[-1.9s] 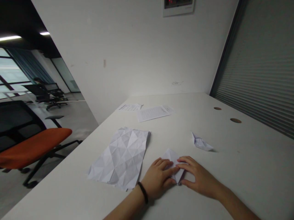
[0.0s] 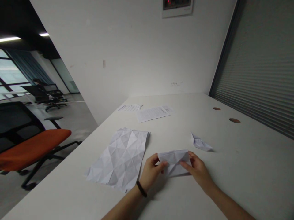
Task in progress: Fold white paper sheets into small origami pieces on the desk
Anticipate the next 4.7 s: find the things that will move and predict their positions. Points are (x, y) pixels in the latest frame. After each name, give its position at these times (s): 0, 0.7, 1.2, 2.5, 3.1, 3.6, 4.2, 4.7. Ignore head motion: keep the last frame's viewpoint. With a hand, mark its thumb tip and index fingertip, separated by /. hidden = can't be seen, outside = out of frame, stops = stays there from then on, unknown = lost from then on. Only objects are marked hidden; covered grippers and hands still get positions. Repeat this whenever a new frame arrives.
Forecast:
white origami paper boat: (175, 163) (180, 173) (179, 172) (175, 166) (174, 168) (178, 174) (176, 172) (175, 174)
left hand: (169, 163)/(167, 162) (173, 169)/(169, 172) (166, 182)/(178, 173) (169, 167)/(170, 171) (170, 177)/(174, 164) (168, 172)/(180, 162) (170, 180)/(175, 170) (166, 171)/(171, 158)
right hand: (180, 162)/(181, 153) (178, 176)/(176, 172) (189, 172)/(175, 163) (180, 166)/(177, 159) (177, 176)/(172, 162) (186, 172)/(176, 162) (179, 180)/(175, 172) (178, 166)/(174, 159)

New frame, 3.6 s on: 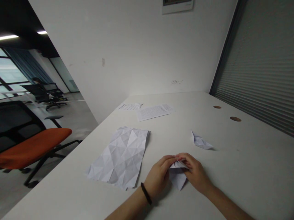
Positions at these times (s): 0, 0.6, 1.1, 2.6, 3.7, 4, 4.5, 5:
white origami paper boat: (178, 172) (176, 170) (175, 172) (173, 163) (175, 170) (175, 169) (173, 168) (172, 169)
left hand: (169, 170)/(180, 161) (171, 178)/(176, 168) (166, 169)/(172, 157) (171, 171)/(170, 172) (170, 168)/(173, 159) (168, 168)/(179, 163) (173, 169)/(175, 167) (168, 166)/(170, 164)
right hand: (186, 170)/(177, 160) (180, 178)/(175, 171) (178, 165)/(174, 157) (179, 168)/(176, 169) (175, 167)/(171, 164) (183, 166)/(175, 165) (177, 168)/(176, 171) (176, 166)/(177, 170)

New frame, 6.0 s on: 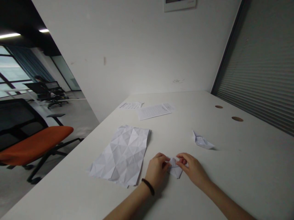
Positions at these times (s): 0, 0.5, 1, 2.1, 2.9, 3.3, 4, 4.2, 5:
left hand: (168, 164)/(172, 162) (172, 165)/(173, 164) (172, 164)/(175, 163) (171, 170)/(173, 156) (178, 170)/(172, 155) (176, 166)/(171, 157) (178, 180)/(180, 172) (173, 169)/(175, 172) (171, 171)/(174, 161)
right hand: (177, 161)/(176, 160) (176, 166)/(174, 163) (176, 167)/(174, 161) (178, 170)/(174, 163) (176, 170)/(177, 171) (174, 168)/(176, 166) (177, 173)/(174, 175) (178, 167)/(178, 166) (177, 169)/(176, 167)

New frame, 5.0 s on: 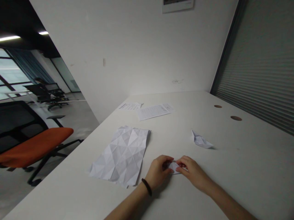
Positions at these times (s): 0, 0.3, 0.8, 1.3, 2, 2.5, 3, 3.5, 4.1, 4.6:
white origami paper boat: (174, 167) (174, 165) (175, 163) (175, 168) (173, 159) (194, 145) (194, 142) stops
creased white paper sheet: (123, 155) (123, 155) (123, 155) (123, 155) (123, 155) (120, 152) (122, 155) (122, 155) (124, 155) (142, 158)
left hand: (170, 171)/(174, 161) (173, 169)/(176, 161) (170, 165)/(172, 162) (170, 165)/(172, 166) (158, 157)/(158, 160) (147, 155)/(145, 142) (145, 156)/(143, 145) (141, 159)/(142, 157) (135, 155)/(139, 151) (166, 162)/(169, 148)
right hand: (176, 169)/(176, 167) (178, 168)/(176, 166) (180, 168)/(177, 162) (178, 164)/(177, 167) (187, 156)/(187, 159) (202, 147)/(204, 150) (202, 146)/(204, 141) (189, 158)/(185, 155) (185, 163)/(180, 160) (184, 163)/(180, 159)

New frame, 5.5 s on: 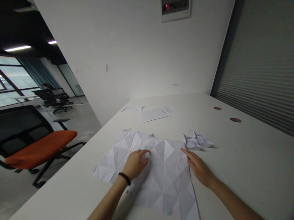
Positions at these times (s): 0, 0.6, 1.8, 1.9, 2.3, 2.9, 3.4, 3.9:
creased white paper sheet: (163, 173) (166, 171) (171, 173) (171, 175) (171, 176) (171, 171) (172, 171) (175, 170)
left hand: (146, 158)/(150, 152) (151, 160)/(151, 149) (151, 156)/(156, 151) (150, 160)/(157, 161) (154, 169)/(158, 167) (173, 183)/(173, 161) (174, 181)/(172, 161) (173, 176)/(172, 157)
right hand: (188, 159)/(181, 149) (185, 163)/(181, 153) (193, 161)/(185, 153) (193, 162)/(186, 161) (184, 172)/(180, 158) (176, 174)/(170, 158) (176, 173)/(174, 157) (184, 168)/(185, 152)

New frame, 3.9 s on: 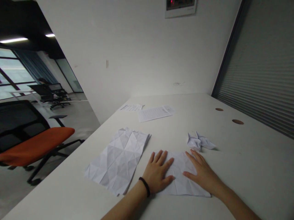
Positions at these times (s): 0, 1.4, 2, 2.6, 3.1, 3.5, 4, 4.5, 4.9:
creased white paper sheet: (177, 173) (174, 175) (170, 174) (173, 176) (173, 175) (172, 168) (172, 165) (173, 170) (173, 172)
left hand: (174, 179)/(174, 159) (175, 178)/(174, 162) (162, 164)/(161, 149) (180, 197)/(175, 158) (179, 199)/(176, 162) (175, 186)/(171, 160) (165, 170)/(168, 168) (157, 162)/(165, 160) (164, 168)/(169, 160)
right hand: (185, 171)/(186, 153) (178, 176)/(171, 161) stops

